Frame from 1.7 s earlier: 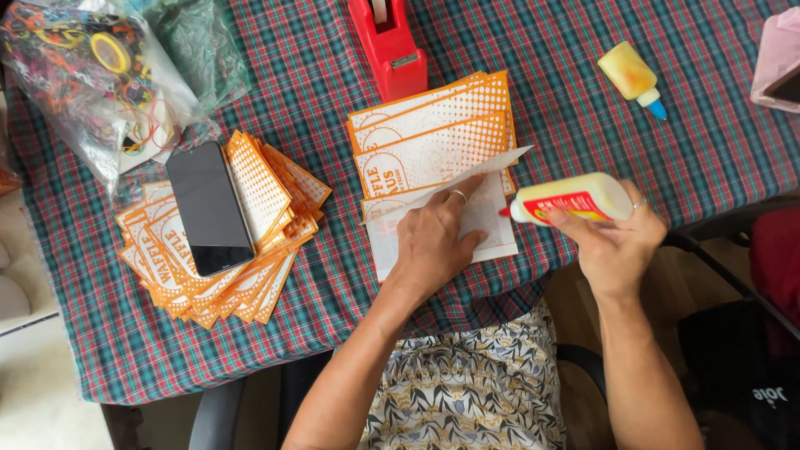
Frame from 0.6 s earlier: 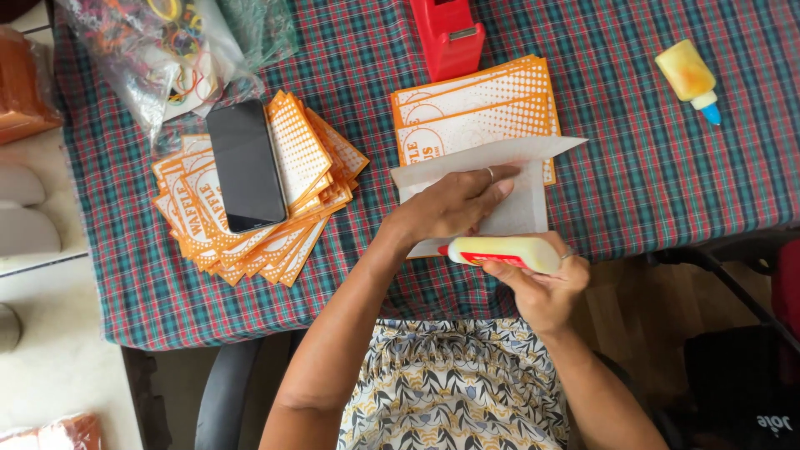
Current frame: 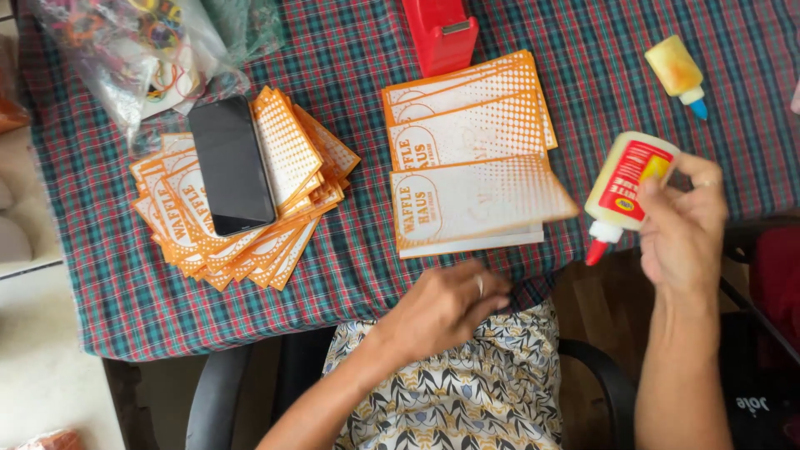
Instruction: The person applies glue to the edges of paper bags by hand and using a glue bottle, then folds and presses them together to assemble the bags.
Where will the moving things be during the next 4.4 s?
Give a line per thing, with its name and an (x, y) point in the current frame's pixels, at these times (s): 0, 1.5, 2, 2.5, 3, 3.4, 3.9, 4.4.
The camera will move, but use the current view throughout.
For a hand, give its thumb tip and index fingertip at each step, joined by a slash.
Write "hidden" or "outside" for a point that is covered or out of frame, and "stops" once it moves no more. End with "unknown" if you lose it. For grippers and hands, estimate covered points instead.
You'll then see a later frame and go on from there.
black smartphone: (231, 165) (231, 165) (231, 165) (214, 146) (154, 158) (229, 169) stops
orange and white paper bag: (475, 204) (470, 206) (474, 204) (458, 133) (240, 172) (251, 174) stops
orange and white paper bag: (468, 138) (468, 138) (468, 138) (468, 138) (468, 138) (463, 196) (475, 204) (468, 208)
left hand: (504, 299)/(510, 294) (461, 216)/(469, 166) (298, 193)/(269, 171) (229, 191)/(165, 176) (175, 208)/(107, 198) (333, 202)/(311, 191) (454, 228)/(452, 213) (448, 197)/(449, 204)
right hand: (651, 182)/(676, 156) (538, 243)/(525, 169) (490, 252)/(481, 206) (517, 179)/(503, 145) (282, 235)/(270, 178) (442, 254)/(462, 201) (567, 218)/(558, 190) (561, 211)/(527, 219)

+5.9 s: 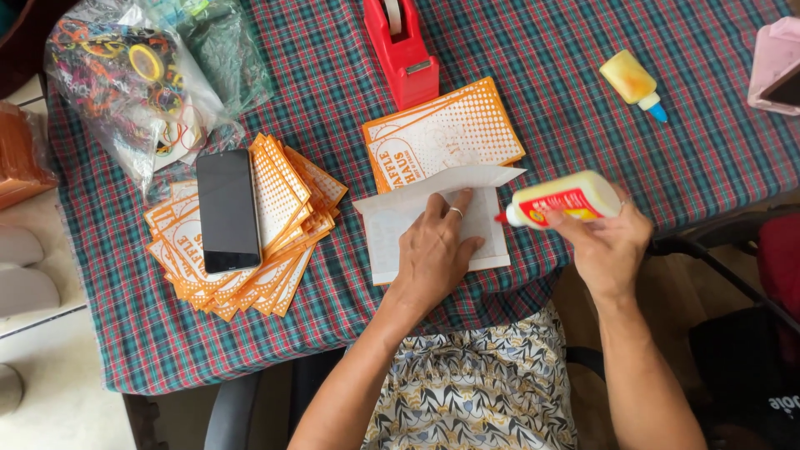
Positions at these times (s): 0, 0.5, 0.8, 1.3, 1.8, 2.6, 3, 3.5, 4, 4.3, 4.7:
white glue bottle with red nozzle: (562, 201) (564, 211) (567, 227) (538, 250) (439, 266) (597, 189) stops
black smartphone: (229, 210) (229, 210) (229, 210) (229, 210) (229, 210) (229, 210) (229, 210) (229, 210) (229, 210) (237, 207) (100, 245)
orange and white paper bag: (435, 225) (433, 217) (436, 217) (437, 210) (437, 197) (442, 229) (439, 228) (441, 231) (434, 263) (410, 237) (238, 204)
left hand: (476, 241)/(465, 191) (485, 249)/(466, 187) (489, 249)/(467, 186) (472, 219)/(471, 201) (457, 187)/(464, 220) (413, 280)/(415, 268) (414, 271)/(415, 261) (395, 233)/(394, 196) (283, 228)/(232, 209) (278, 240)/(189, 227) (132, 295)/(84, 291)
right hand: (539, 215)/(572, 186) (553, 226)/(577, 196) (555, 240)/(577, 236) (526, 264)/(550, 245) (433, 282)/(447, 261) (551, 197)/(554, 190) (494, 248)/(485, 197) (492, 262)/(488, 193) (453, 302)/(426, 273) (469, 234)/(443, 225) (258, 239)/(244, 224)

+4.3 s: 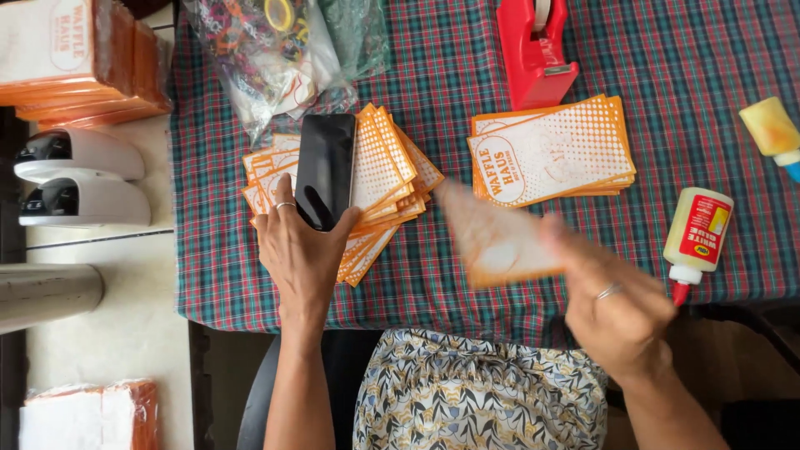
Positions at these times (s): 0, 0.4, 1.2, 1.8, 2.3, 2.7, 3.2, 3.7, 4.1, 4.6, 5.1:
black smartphone: (325, 170) (197, 177) (327, 182) stops
orange and white paper bag: (506, 238) (336, 167) (349, 171) stops
orange and white paper bag: (550, 153) (550, 153) (540, 244) (545, 250) (533, 244) (534, 240) (539, 240) (532, 244) (532, 247) (532, 239) (535, 246)
left hand: (356, 211)/(278, 179) (216, 230)/(174, 216) (506, 262)/(511, 252) (518, 246)/(516, 240) (515, 232)/(512, 233) (509, 227)/(506, 231) (528, 250)/(521, 222) (442, 301)/(430, 311) (454, 309)/(442, 309) (428, 352)/(422, 343) (487, 387)/(474, 390)
right hand: (573, 249)/(553, 234) (349, 206)/(339, 188) (573, 277)/(572, 244) (663, 272)/(637, 252) (613, 260)/(585, 231) (617, 254)/(582, 224) (607, 248)/(575, 218) (618, 246)/(586, 215) (612, 251)/(583, 232) (576, 257)/(592, 236) (623, 257)/(600, 216)

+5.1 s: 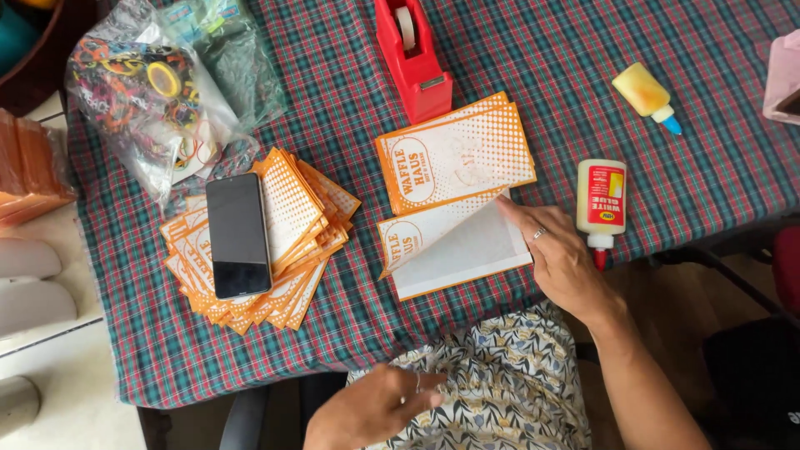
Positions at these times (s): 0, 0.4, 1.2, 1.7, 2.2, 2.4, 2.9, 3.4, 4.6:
orange and white paper bag: (455, 244) (456, 227) (459, 221) (463, 220) (461, 220) stops
left hand: (440, 392)/(432, 398) (412, 263)/(434, 247) (414, 262)/(405, 264) (416, 277)/(401, 267) (416, 282)/(404, 264) (415, 282)/(403, 267) (416, 283)/(406, 265) (415, 283)/(410, 257) (427, 282)/(413, 241)
right hand: (538, 235)/(503, 203) (524, 230)/(512, 216) (425, 309)/(415, 277) (426, 310)/(414, 280) (428, 307)/(418, 277) (454, 304)/(445, 268) (501, 278)/(495, 242) (467, 295)/(457, 262) (489, 292)/(505, 250)

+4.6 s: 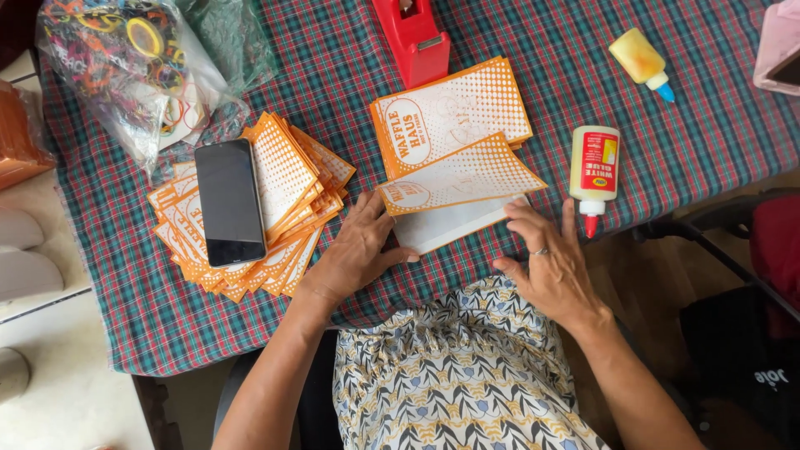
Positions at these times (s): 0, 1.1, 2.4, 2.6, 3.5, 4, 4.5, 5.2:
white glue bottle with red nozzle: (595, 170) (595, 170) (595, 170) (591, 177) (555, 204) (558, 193) (551, 174) (559, 202)
orange and white paper bag: (456, 194) (455, 196) (433, 197) (435, 211) (431, 205) stops
left hand: (427, 257)/(412, 216) (421, 262)/(439, 241) (472, 199)/(465, 176) (469, 220)/(451, 202) (477, 226)/(467, 181) (486, 247)/(467, 180) (487, 257)/(466, 181) (489, 261)/(467, 182)
right hand: (488, 267)/(504, 225) (495, 256)/(496, 225) (545, 224)/(550, 212) (587, 190)/(623, 155) (540, 212)/(566, 183) (542, 203)/(569, 177) (534, 182)/(560, 162) (541, 213)/(565, 195)

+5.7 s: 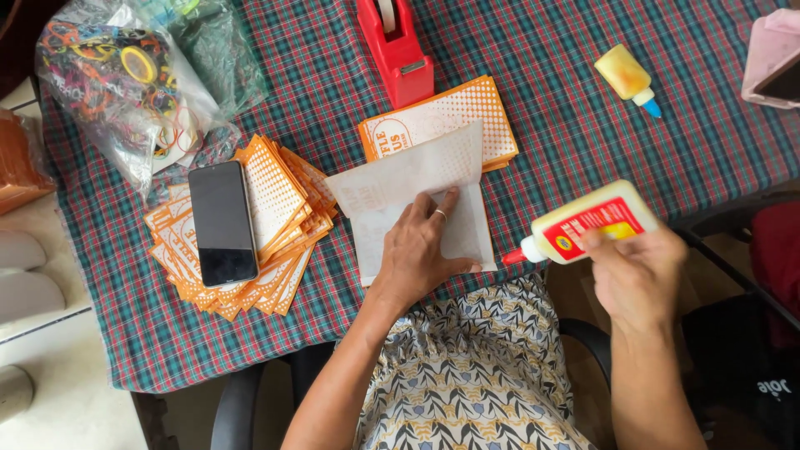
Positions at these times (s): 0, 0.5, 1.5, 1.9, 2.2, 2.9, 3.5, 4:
white glue bottle with red nozzle: (588, 225) (573, 224) (549, 222) (549, 231) (585, 245) (529, 254) (423, 271) (589, 185)
left hand: (477, 271)/(451, 190) (477, 267)/(454, 185) (463, 259)/(453, 208) (464, 276)/(455, 208) (479, 281)/(456, 209) (446, 236)/(459, 215) (420, 182)/(454, 209) (460, 233)/(462, 230)

